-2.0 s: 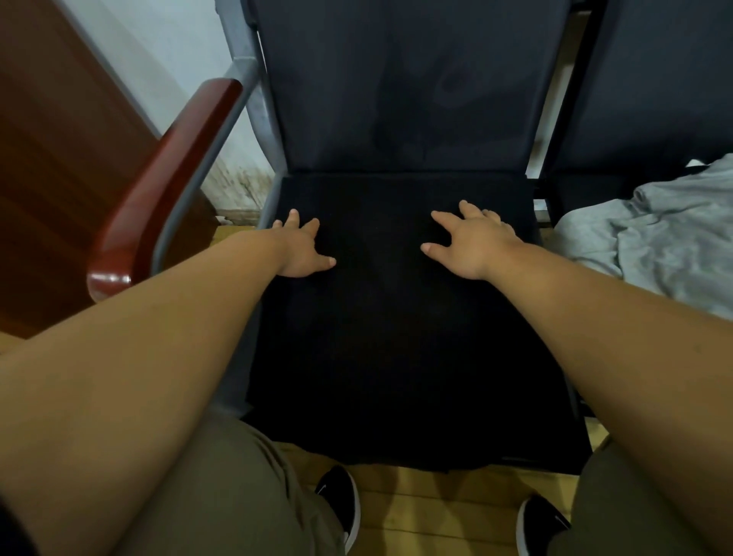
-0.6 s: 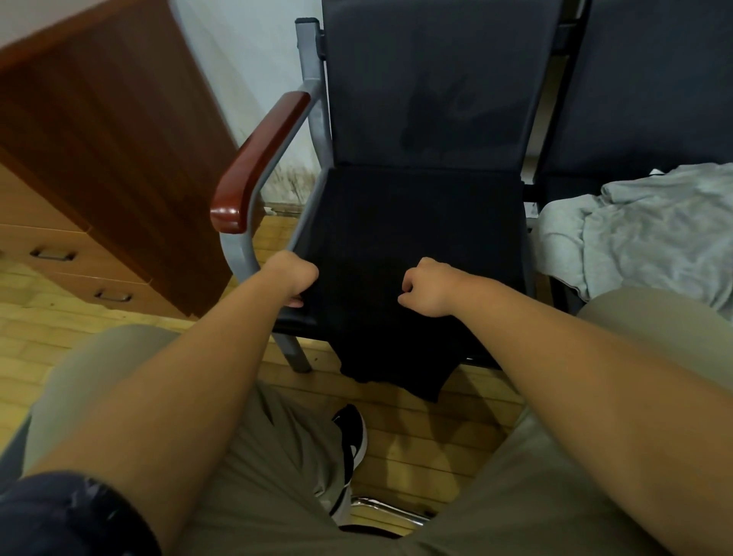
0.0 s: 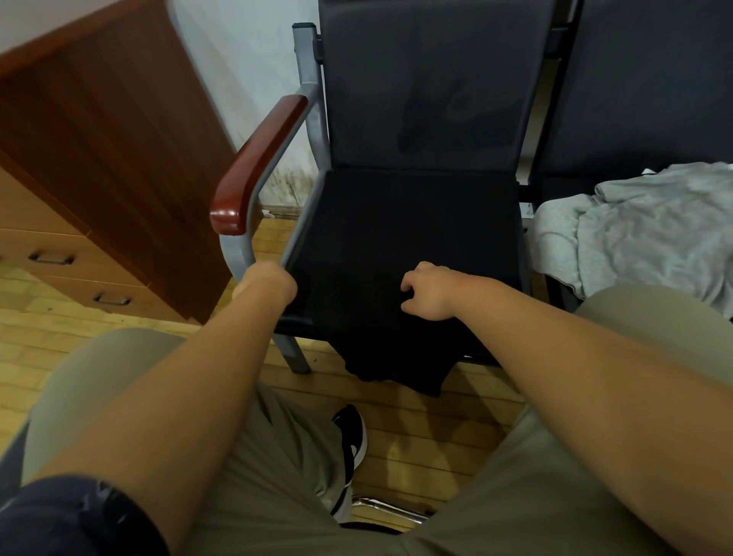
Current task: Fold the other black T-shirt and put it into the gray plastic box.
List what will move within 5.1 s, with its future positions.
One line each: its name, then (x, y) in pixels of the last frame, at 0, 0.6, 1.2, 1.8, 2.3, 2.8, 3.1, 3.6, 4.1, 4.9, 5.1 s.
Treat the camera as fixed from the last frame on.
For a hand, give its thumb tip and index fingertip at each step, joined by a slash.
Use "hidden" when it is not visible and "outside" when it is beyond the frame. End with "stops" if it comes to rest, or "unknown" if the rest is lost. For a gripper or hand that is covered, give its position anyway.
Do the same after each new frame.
black T-shirt: (395, 269) (395, 269) (395, 269) (402, 288) (404, 280) (413, 248) (416, 227) (418, 232) (414, 232) stops
left hand: (281, 290)/(271, 285) (347, 299)/(348, 302) (356, 363)/(349, 368) (345, 371)/(334, 374) (346, 325)/(333, 325) (355, 220)/(347, 219) (366, 203)/(361, 207) (380, 225)/(370, 220) (372, 201)/(372, 203) (360, 199)/(363, 201) (358, 226)/(348, 222)
right hand: (403, 305)/(400, 288) (425, 272)/(427, 282) (444, 377)/(460, 382) (434, 393)/(441, 385) (451, 346)/(461, 353) (468, 232)/(461, 231) (461, 204)/(459, 204) (441, 224)/(450, 221) (451, 202)/(456, 199) (468, 202)/(471, 205) (480, 235)/(489, 231)

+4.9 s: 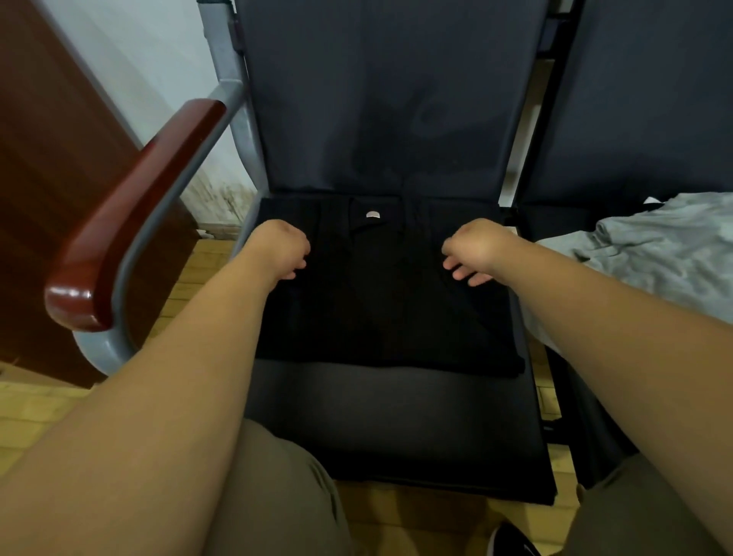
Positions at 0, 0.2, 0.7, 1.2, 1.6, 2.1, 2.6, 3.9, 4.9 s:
black T-shirt: (378, 292) (378, 292) (378, 292) (378, 292) (378, 292) (378, 292) (378, 292) (346, 326) (420, 312)
left hand: (302, 249)/(307, 248) (301, 285)/(289, 276) (287, 306)/(271, 291) (231, 316)/(230, 301) (217, 334)/(203, 337) (202, 361)/(198, 354) (220, 359)/(209, 361) (222, 364)/(214, 357) (395, 358)/(384, 358)
right hand: (446, 250)/(449, 250) (464, 295)/(473, 286) (456, 306)/(471, 306) (485, 313)/(494, 295) (422, 311)/(439, 312) (403, 375)/(410, 349) (339, 307)/(355, 321) (274, 219)/(279, 221) (414, 211)/(402, 218)

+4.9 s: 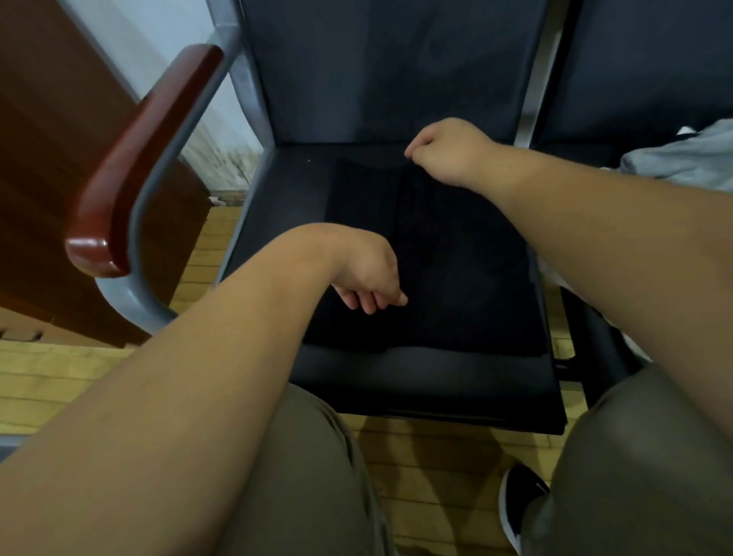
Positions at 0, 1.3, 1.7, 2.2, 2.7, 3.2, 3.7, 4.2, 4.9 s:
black T-shirt: (429, 258) (422, 226) (400, 308) (374, 259) (367, 259) (367, 259) (372, 255) (365, 241) (374, 245)
left hand: (404, 300)/(393, 301) (511, 324)/(522, 315) (448, 286)/(457, 270) (345, 289)/(361, 277) (303, 317)/(311, 312) (336, 322)/(355, 312) (362, 329)/(359, 317) (353, 244)/(361, 248) (344, 264)/(349, 257)
right hand: (421, 150)/(409, 160) (510, 190)/(515, 192) (487, 163)/(468, 120) (390, 154)/(373, 151) (368, 187)/(348, 175) (399, 239)/(392, 243) (421, 247)/(419, 251) (392, 269)/(387, 248) (405, 257)/(400, 256)

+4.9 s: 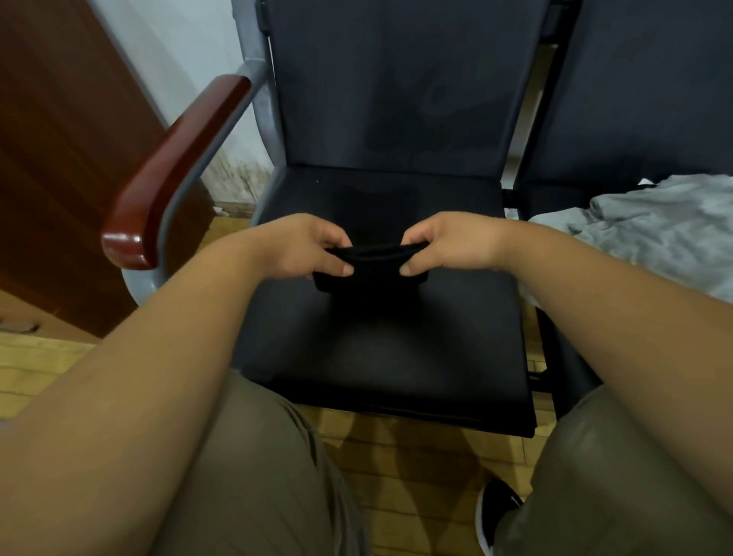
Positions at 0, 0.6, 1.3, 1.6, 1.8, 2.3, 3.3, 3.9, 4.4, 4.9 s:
black T-shirt: (376, 258) (378, 273) (379, 282) (382, 285) (379, 289) (303, 265) (36, 520) (50, 509) stops
left hand: (349, 273)/(354, 266) (351, 234)/(355, 229) (352, 250)/(338, 231) (349, 262)/(342, 243) (345, 268)/(342, 258) (240, 271)/(225, 264) outside outside outside outside
right hand: (403, 269)/(399, 268) (409, 237)/(401, 233) (399, 246)/(395, 233) (397, 247)/(400, 216) (403, 246)/(395, 233) (350, 236)/(312, 216) outside outside (18, 486)/(32, 487) (12, 413)/(28, 419)

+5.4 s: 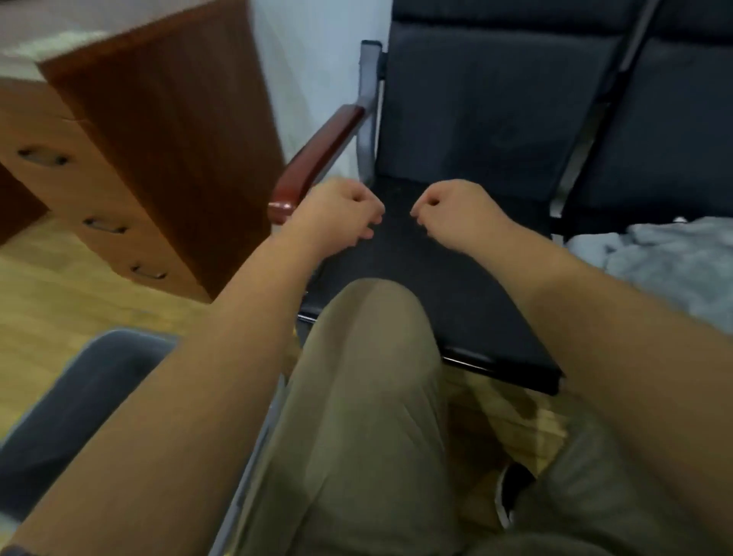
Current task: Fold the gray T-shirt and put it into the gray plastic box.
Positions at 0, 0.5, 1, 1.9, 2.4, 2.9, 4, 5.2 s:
gray T-shirt: (681, 264) (681, 264) (681, 264) (688, 273) (649, 288) (574, 250) (468, 302) (458, 281)
left hand: (374, 204)/(382, 214) (629, 212)/(638, 228) (610, 339)/(614, 344) (667, 266)/(694, 262) (651, 245)/(649, 253) (634, 175)/(644, 186) (505, 193)/(507, 203) (468, 134)/(456, 150)
right hand: (429, 209)/(419, 225) (685, 228)/(665, 231) (706, 324)/(702, 333) (673, 288)/(670, 292) (712, 233)/(686, 242) (678, 187)/(658, 188) (495, 218)/(490, 231) (540, 257)/(531, 263)

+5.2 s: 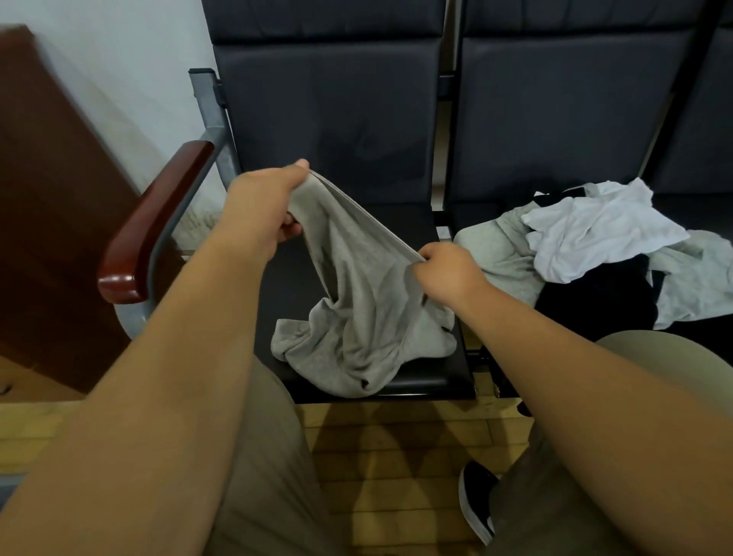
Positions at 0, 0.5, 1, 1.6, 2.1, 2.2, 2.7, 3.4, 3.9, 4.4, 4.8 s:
gray T-shirt: (361, 304) (353, 310) (360, 321) (361, 407) (368, 356) (362, 346) (328, 323) (340, 300) (346, 317) (346, 326) (346, 326)
left hand: (308, 162)/(303, 179) (252, 181)/(256, 202) (279, 215)/(278, 239) (345, 364)/(331, 376) (268, 218)/(282, 235) (249, 206)/(268, 222) (141, 132)/(164, 156) (229, 168)/(223, 183) (260, 216)/(251, 224) (283, 230)/(282, 233) (286, 282)/(280, 259)
right hand: (424, 268)/(417, 276) (423, 268)/(435, 278) (409, 267)/(397, 273) (410, 368)/(393, 378) (449, 230)/(446, 241) (467, 213)/(462, 224) (508, 150)/(497, 161) (431, 168)/(440, 181) (432, 201)/(419, 204) (398, 235)/(395, 237) (385, 269)/(384, 245)

